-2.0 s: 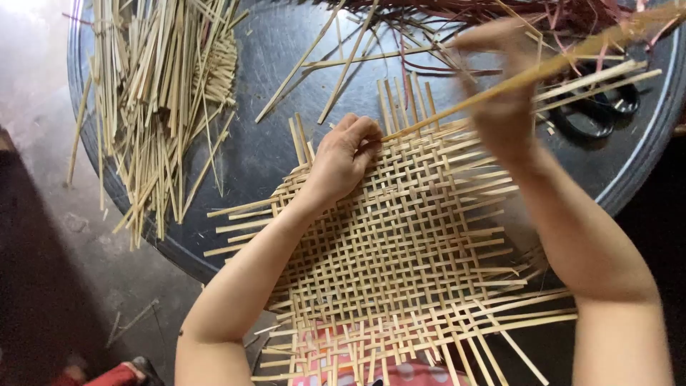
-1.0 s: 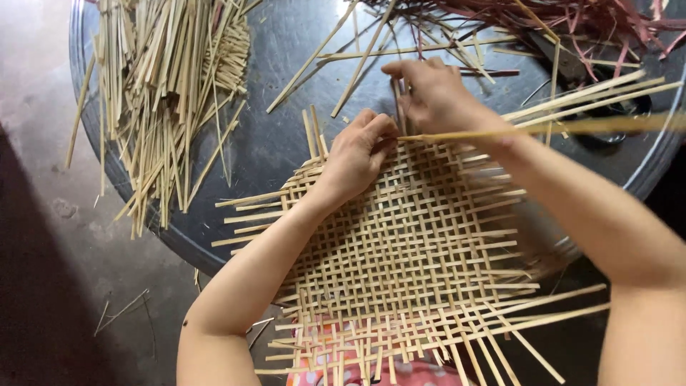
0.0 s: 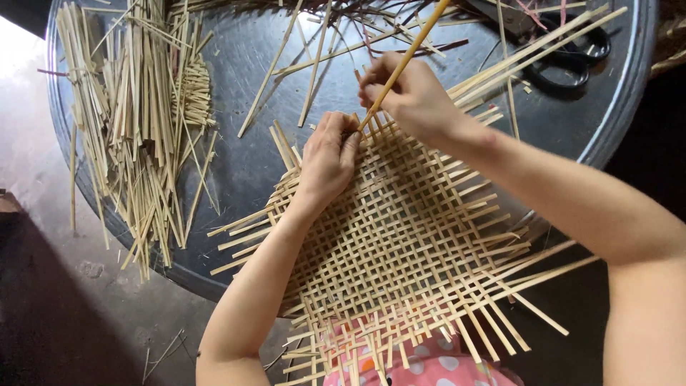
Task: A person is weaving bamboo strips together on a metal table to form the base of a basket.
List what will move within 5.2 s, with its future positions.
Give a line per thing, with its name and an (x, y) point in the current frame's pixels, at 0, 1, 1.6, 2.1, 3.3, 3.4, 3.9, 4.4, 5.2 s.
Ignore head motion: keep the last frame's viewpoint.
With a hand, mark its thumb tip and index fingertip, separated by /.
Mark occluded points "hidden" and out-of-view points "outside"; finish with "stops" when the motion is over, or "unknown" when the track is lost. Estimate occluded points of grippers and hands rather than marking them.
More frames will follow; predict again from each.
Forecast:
long yellow bamboo strip: (407, 56) (420, 36) (469, 62) (473, 63) (486, 68) (495, 63) (496, 85) (438, 71) (409, 60)
left hand: (355, 135)/(354, 134) (359, 132)/(358, 130) (367, 145)/(365, 135) (359, 142)/(355, 129) (372, 128)/(370, 126) (375, 128)/(374, 124) (356, 136)/(367, 128) (362, 134)/(365, 129) (363, 128)/(363, 126)
right hand: (365, 88)/(366, 86) (368, 98)/(370, 93) (381, 115)/(377, 118) (380, 123)/(372, 121) (413, 97)/(406, 88) (417, 95)/(420, 100) (415, 137)/(423, 134) (381, 108)/(379, 101) (373, 135)/(377, 131)

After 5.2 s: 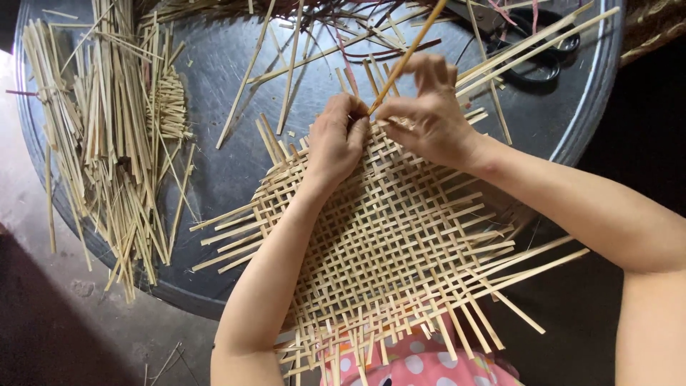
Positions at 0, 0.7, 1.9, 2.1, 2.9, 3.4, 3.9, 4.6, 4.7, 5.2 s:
long yellow bamboo strip: (411, 51) (481, 47) (511, 51) (491, 41) (438, 52) (431, 50) (387, 48) (400, 47) (428, 46) (472, 37)
left hand: (364, 120)/(364, 118) (369, 119)/(366, 113) (394, 118)/(392, 102) (369, 119)/(380, 115) (373, 119)/(378, 113) (370, 118)/(377, 113) (368, 117)/(373, 113) (376, 111)/(377, 105) (378, 114)/(379, 107) (383, 115)/(378, 106)
right hand: (374, 125)/(378, 120) (392, 96)/(390, 101) (414, 93)/(412, 97) (407, 83)/(401, 88) (379, 90)/(373, 84) (371, 76)/(371, 71) (365, 79)/(366, 79) (377, 112)/(376, 116) (377, 108)/(372, 110) (398, 91)/(403, 92)

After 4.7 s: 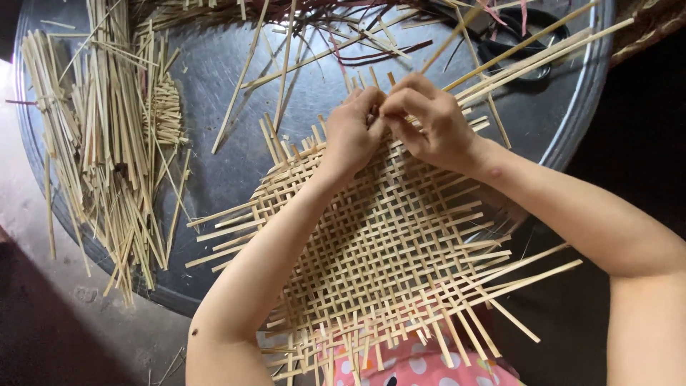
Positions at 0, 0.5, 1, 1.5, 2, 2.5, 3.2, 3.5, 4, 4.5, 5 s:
woven bamboo basket base: (370, 236) (372, 230) (373, 227) (370, 225) (362, 233) (358, 242) (357, 252) (351, 248) (349, 243) (345, 247) (351, 247)
long yellow bamboo strip: (442, 49) (487, 39) (493, 49) (506, 59) (499, 59) (471, 76) (445, 91) (442, 91) (447, 86) (449, 86) (446, 78)
left hand: (386, 116)/(388, 109) (392, 117)/(387, 108) (407, 127)/(395, 115) (406, 125)/(395, 112) (375, 100)/(378, 93) (345, 162)/(335, 147) (338, 169)/(316, 149) (339, 169)/(316, 148) (334, 162)/(319, 144) (269, 158)/(256, 146) (253, 154)/(256, 147)
right hand: (386, 113)/(382, 116) (408, 93)/(413, 93) (409, 105)/(419, 101) (407, 103)/(421, 102) (411, 92)/(404, 88) (379, 137)/(369, 116) (354, 154)/(344, 134) (347, 158)/(341, 136) (345, 155)/(343, 137) (338, 165)/(333, 139) (269, 156)/(259, 150)

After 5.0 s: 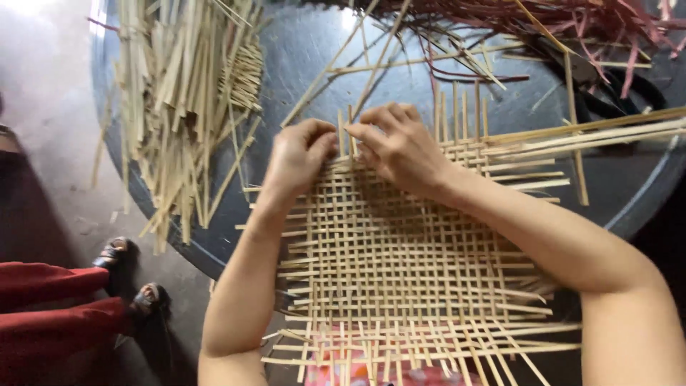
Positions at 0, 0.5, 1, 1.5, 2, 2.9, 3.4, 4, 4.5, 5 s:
woven bamboo basket base: (405, 255) (403, 250) (401, 247) stops
left hand: (335, 136)/(339, 131) (348, 147)/(346, 133) (343, 151)/(348, 145) (346, 144)/(346, 149) (343, 149)/(342, 153) (346, 146)/(340, 148) (345, 145)/(338, 148) (347, 144)/(335, 145) (344, 144)/(333, 144) (345, 149)/(336, 150)
right hand: (357, 142)/(352, 134) (360, 148)/(352, 145) (350, 134)/(349, 130) (365, 149)/(367, 150) (362, 144)/(368, 151) (365, 152)/(368, 155) stops

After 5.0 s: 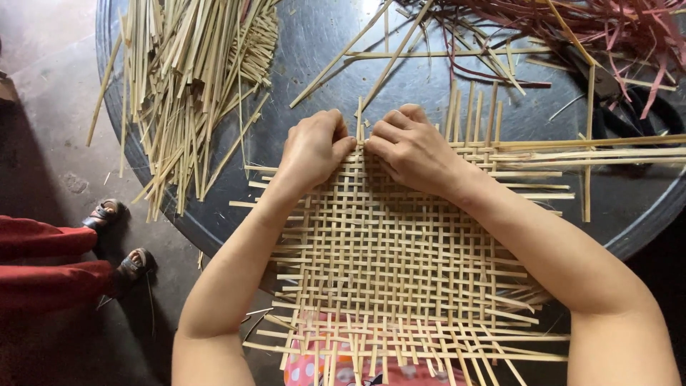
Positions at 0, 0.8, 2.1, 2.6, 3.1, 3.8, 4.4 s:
left hand: (352, 142)/(342, 142) (357, 141)/(336, 140) (362, 140)/(367, 133) (357, 136)/(359, 133) (357, 132)/(361, 124) (352, 136)/(364, 129) (360, 131)/(360, 130)
right hand: (373, 151)/(375, 149) (371, 147)/(379, 148) (394, 132)/(380, 129) (369, 138)/(366, 130) (368, 132)/(366, 126) (361, 124)/(367, 129) (364, 122)/(380, 126)

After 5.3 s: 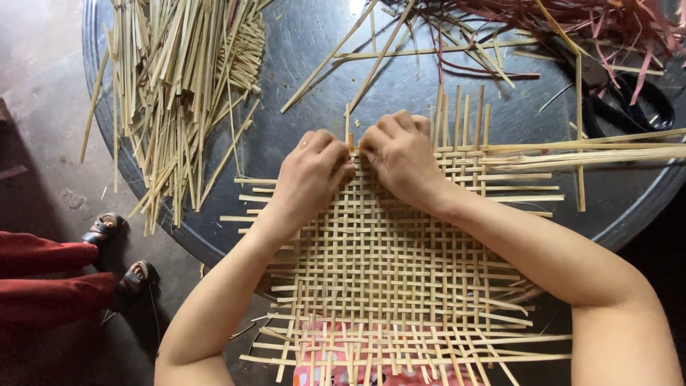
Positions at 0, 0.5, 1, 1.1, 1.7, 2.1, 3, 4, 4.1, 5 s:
left hand: (354, 165)/(342, 158) (361, 175)/(352, 162) (354, 155)/(351, 151) (361, 151)/(359, 151) (360, 153)/(368, 152) (359, 156)/(368, 151) (362, 150)/(363, 145) (365, 157)/(370, 151) (366, 154)/(370, 150) (364, 152)/(364, 147)
right hand: (360, 152)/(370, 151) (366, 153)/(368, 159) (369, 153)/(379, 147) (368, 151)/(379, 148) (383, 162)/(376, 147) stops

